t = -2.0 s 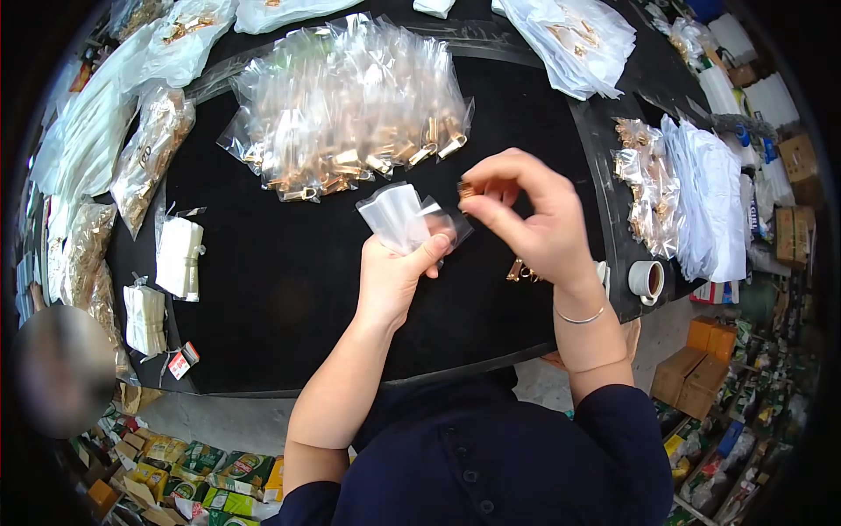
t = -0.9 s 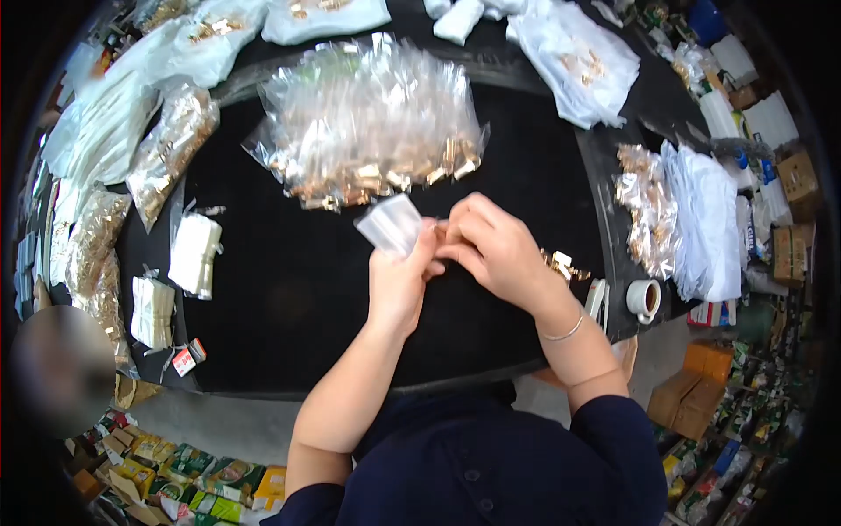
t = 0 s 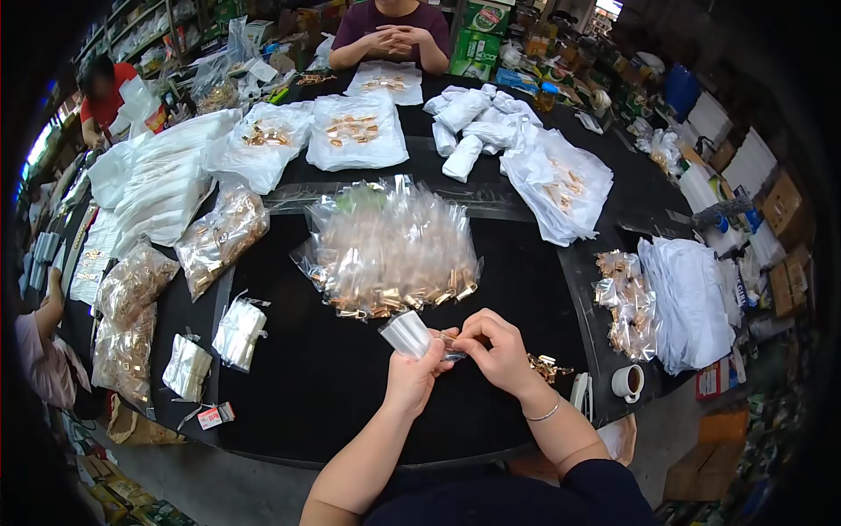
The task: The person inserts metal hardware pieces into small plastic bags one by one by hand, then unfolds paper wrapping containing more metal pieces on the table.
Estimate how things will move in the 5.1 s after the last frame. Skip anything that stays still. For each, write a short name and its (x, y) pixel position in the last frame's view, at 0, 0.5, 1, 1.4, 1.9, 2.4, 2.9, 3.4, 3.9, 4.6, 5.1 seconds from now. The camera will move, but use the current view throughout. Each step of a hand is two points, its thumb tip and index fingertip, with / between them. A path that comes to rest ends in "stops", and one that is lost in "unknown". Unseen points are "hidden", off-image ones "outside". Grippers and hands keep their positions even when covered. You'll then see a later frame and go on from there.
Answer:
stack of small clear plastic bags: (407, 335) (410, 334) (391, 328) (409, 338) (382, 352) (381, 352) (357, 349) (365, 356) (374, 354) (380, 354) (381, 355)
gold metal clasp: (449, 347) (457, 359) (470, 315) hidden hidden hidden hidden hidden hidden hidden hidden
small clear plastic bag: (449, 346) (457, 355) (469, 304) hidden hidden hidden hidden hidden hidden hidden hidden
gold metal clasp: hidden hidden hidden (522, 361) (463, 356) (427, 354) (413, 330) hidden hidden hidden hidden
small clear plastic bag: hidden hidden hidden (449, 342) (423, 356) (421, 362) (415, 321) hidden hidden hidden hidden
gold metal clasp: hidden hidden hidden hidden (454, 367) (434, 366) (434, 366) (429, 353) (392, 365) hidden hidden
gold metal clasp: hidden hidden hidden hidden hidden hidden (473, 373) (473, 373) (473, 373) (473, 373) (428, 356)
left hand: (441, 338)/(441, 334) (441, 340)/(438, 330) (409, 324)/(416, 321) (440, 339)/(441, 338) (422, 362)/(412, 355) (419, 365)/(414, 353) (383, 346)/(391, 341) (405, 356)/(400, 347) (413, 366)/(413, 356) (408, 359)/(411, 355) (418, 367)/(415, 361)
right hand: (459, 343)/(466, 339) (472, 354)/(477, 351) (477, 292)/(479, 288) (529, 344)/(531, 328) (469, 364)/(469, 350) (438, 350)/(438, 338) (423, 317)/(422, 312) (438, 359)/(439, 350) (416, 358)/(414, 348) (474, 336)/(472, 322) (433, 357)/(437, 345)

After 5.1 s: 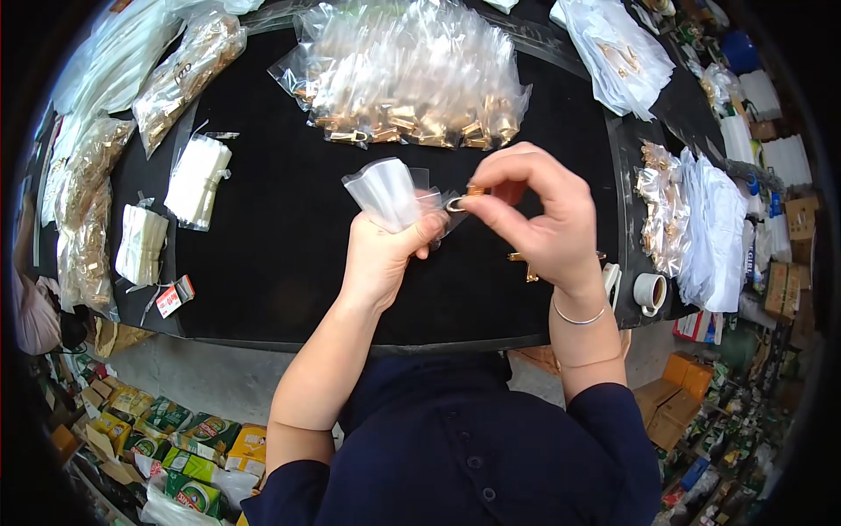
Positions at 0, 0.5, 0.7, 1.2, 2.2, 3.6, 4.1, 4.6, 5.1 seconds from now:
stack of small clear plastic bags: (385, 193) (343, 188) (347, 190) (404, 211) (394, 204) (384, 203) (375, 200) (378, 205) (386, 204)
gold metal clasp: (465, 197) (426, 180) (425, 144) hidden hidden hidden hidden hidden hidden
small clear plastic bag: (443, 212) (428, 165) (434, 125) hidden hidden hidden hidden hidden hidden
gold metal clasp: hidden hidden hidden (556, 247) (493, 202) (455, 208) (495, 143) hidden hidden
small clear plastic bag: hidden hidden hidden (456, 238) (452, 221) (459, 195) (505, 137) hidden hidden
gold metal clasp: hidden hidden hidden hidden hidden (516, 230) (516, 230) (491, 214) (448, 219)
left hand: (439, 215)/(434, 205) (393, 188)/(389, 176) (381, 184)/(387, 176) (460, 228)/(449, 234) (451, 227)/(437, 212) (437, 218)/(431, 202) (409, 201)/(411, 196) (437, 220)/(428, 220) (439, 218)/(438, 202)
right hand: (471, 200)/(481, 182) (445, 146)/(442, 132) (464, 132)/(467, 109) (555, 258)/(563, 237) (505, 202)/(507, 193) (508, 184)/(500, 180) (521, 161)/(521, 156) (504, 216)/(503, 208) (458, 225)/(460, 213)

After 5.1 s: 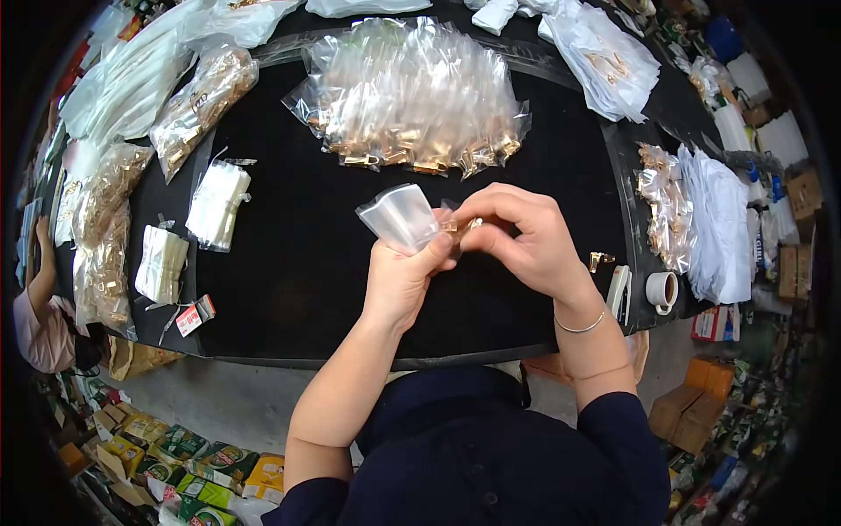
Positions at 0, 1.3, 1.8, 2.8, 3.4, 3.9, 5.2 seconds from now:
stack of small clear plastic bags: (401, 218) (395, 214) (336, 218) (420, 223) (418, 219) (424, 220) (431, 225)
gold metal clasp: hidden (428, 215) (400, 177) hidden hidden hidden hidden
small clear plastic bag: hidden (428, 213) (403, 163) hidden hidden hidden hidden
gold metal clasp: hidden hidden hidden (492, 216) (513, 177) hidden hidden
small clear plastic bag: hidden hidden hidden (472, 238) (520, 164) hidden hidden
left hand: (450, 228)/(449, 214) (442, 225)/(439, 213) (366, 204)/(375, 194) (472, 244)/(464, 235) (448, 220)/(452, 218) (462, 231)/(462, 227) (474, 234)/(469, 236)
right hand: (468, 231)/(469, 220) (456, 219)/(457, 208) (421, 156)/(421, 148) (504, 217)/(508, 206) (527, 170)/(526, 160) unknown

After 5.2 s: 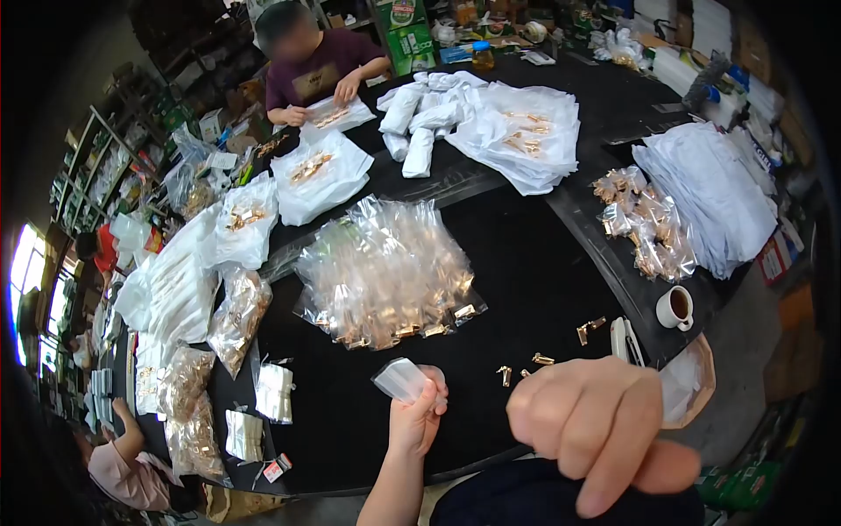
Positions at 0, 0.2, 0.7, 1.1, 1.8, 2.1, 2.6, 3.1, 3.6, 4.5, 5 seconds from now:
stack of small clear plastic bags: (401, 381) (403, 380) (403, 380) (386, 383) (406, 386) (406, 384) (399, 385) (387, 386) (377, 403) (419, 399) (395, 399)
gold metal clasp: (582, 334) (582, 334) (582, 334) (582, 334) (578, 333) (500, 335) (431, 383) (415, 389) (407, 344) hidden hidden
small clear plastic bag: hidden hidden hidden hidden (445, 384) (444, 384) (431, 385) (412, 382) (404, 331) hidden hidden
gold metal clasp: (597, 322) (597, 322) (597, 322) (597, 322) (584, 326) (511, 343) (499, 348) (485, 354) (470, 361) (438, 394) (440, 352)
small clear plastic bag: hidden hidden hidden hidden hidden hidden hidden hidden hidden (444, 398) (434, 343)
left hand: (433, 377)/(435, 377) (434, 378)/(437, 380) (435, 378)/(436, 374) (421, 384)/(422, 376) (446, 387)/(442, 386) (443, 385)/(441, 384) (435, 386)/(436, 379) (400, 382)/(414, 369) (388, 396)/(400, 387) (455, 398)/(453, 387) (419, 393)/(425, 386)
right hand: (665, 506)/(609, 488) outside (701, 456)/(646, 524) (406, 459)/(410, 449) (588, 331)/(579, 311) (516, 336)/(508, 321) (442, 377)/(440, 368) (416, 381)/(403, 372) (412, 326)/(402, 316) (446, 391)/(440, 386) (450, 337)/(442, 333)

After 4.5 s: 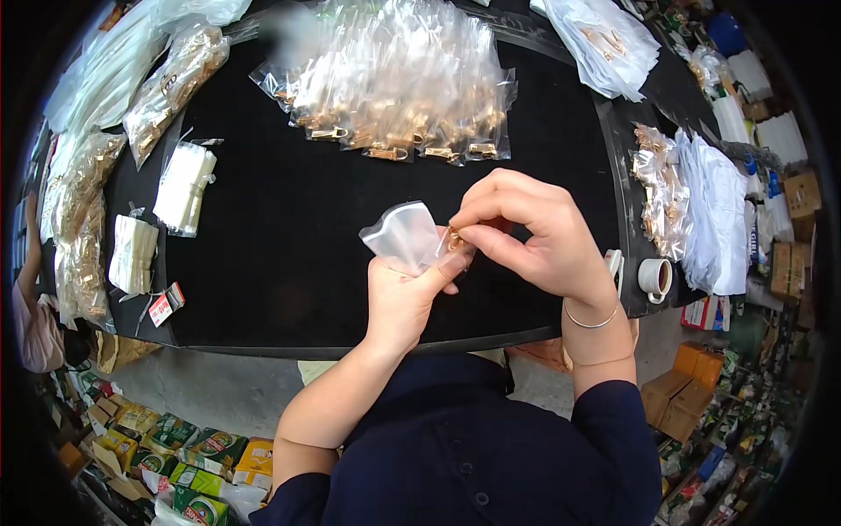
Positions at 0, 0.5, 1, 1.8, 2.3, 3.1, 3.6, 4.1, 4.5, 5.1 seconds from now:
stack of small clear plastic bags: (403, 238) (370, 227) (376, 249) (378, 246) (384, 243) (382, 237) (354, 241) (380, 242) (372, 238) (373, 237)
gold metal clasp: (455, 239) (467, 181) hidden hidden hidden hidden hidden hidden hidden hidden
small clear plastic bag: (453, 249) (468, 165) hidden hidden hidden hidden hidden hidden hidden hidden
gold metal clasp: (504, 246) (504, 246) (486, 239) (439, 249) (454, 232) (434, 254) (437, 167) (438, 163) hidden hidden
small clear plastic bag: hidden hidden (453, 258) (429, 246) (432, 247) (428, 246) (439, 152) (441, 148) hidden hidden
gold metal clasp: (542, 247) (542, 247) (542, 247) (542, 247) (542, 247) (542, 247) (542, 247) (522, 236) (456, 237) (473, 237)
small clear plastic bag: hidden hidden hidden hidden hidden hidden hidden (456, 251) (441, 247) (435, 249)
left hand: (463, 253)/(456, 237) (414, 229)/(418, 221) (445, 260)/(436, 250) (437, 254)/(429, 235) (435, 257)/(425, 240) (440, 259)/(437, 236) (382, 234)/(394, 224) (443, 249)/(436, 248) (432, 248)/(424, 241) (435, 251)/(426, 242)
right hand: (471, 239)/(470, 228) (492, 167)/(489, 156) (503, 246)/(491, 233) (447, 255)/(440, 237) (469, 239)/(462, 220) (454, 264)/(449, 250) (471, 158)/(470, 146) (536, 245)/(541, 236) (498, 239)/(498, 226) (483, 235)/(483, 219)

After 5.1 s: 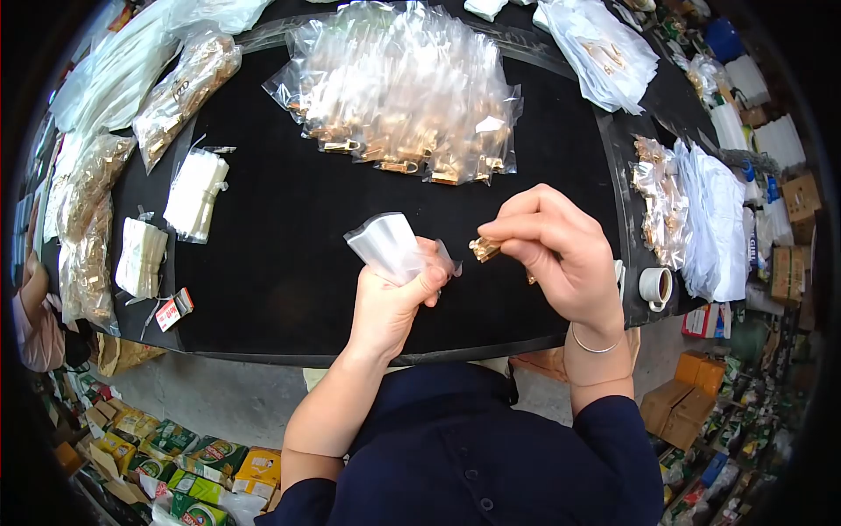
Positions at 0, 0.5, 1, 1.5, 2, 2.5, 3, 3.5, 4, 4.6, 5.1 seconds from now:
stack of small clear plastic bags: (386, 247) (387, 266) (385, 261) (349, 251) (385, 256) (395, 263) (398, 261) (395, 254) (397, 251) (394, 252) (389, 260)
gold metal clasp: (484, 247) (455, 259) (439, 268) (429, 198) (429, 184) stops
small clear plastic bag: (447, 259) (449, 263) (438, 265) (420, 184) (431, 170) stops
gold metal clasp: (531, 277) (531, 277) (531, 277) (531, 277) (519, 267) (464, 267) (472, 259) (475, 253) (495, 250) (473, 257) (481, 270)
small clear plastic bag: hidden hidden hidden hidden (456, 261) (460, 275) (465, 276) (464, 271) (468, 273) (459, 272) (469, 256)
left hand: (446, 261)/(437, 252) (442, 268)/(437, 256) (432, 275)/(435, 254) (374, 248)/(386, 233) (444, 258)/(438, 262) (457, 279)/(446, 271) (462, 280)/(451, 272) (452, 270)/(447, 261) (456, 273)/(452, 261) (450, 271)/(447, 260) (423, 262)/(431, 252)
right hand: (494, 246)/(494, 230) (471, 247)/(480, 238) (455, 258)/(457, 247) (443, 187)/(448, 173) (522, 271)/(524, 256) (488, 264)/(493, 256) (495, 257)/(502, 251) (493, 255)/(501, 250) (504, 255)/(517, 248) (488, 262)/(495, 254) (489, 254)/(489, 244)

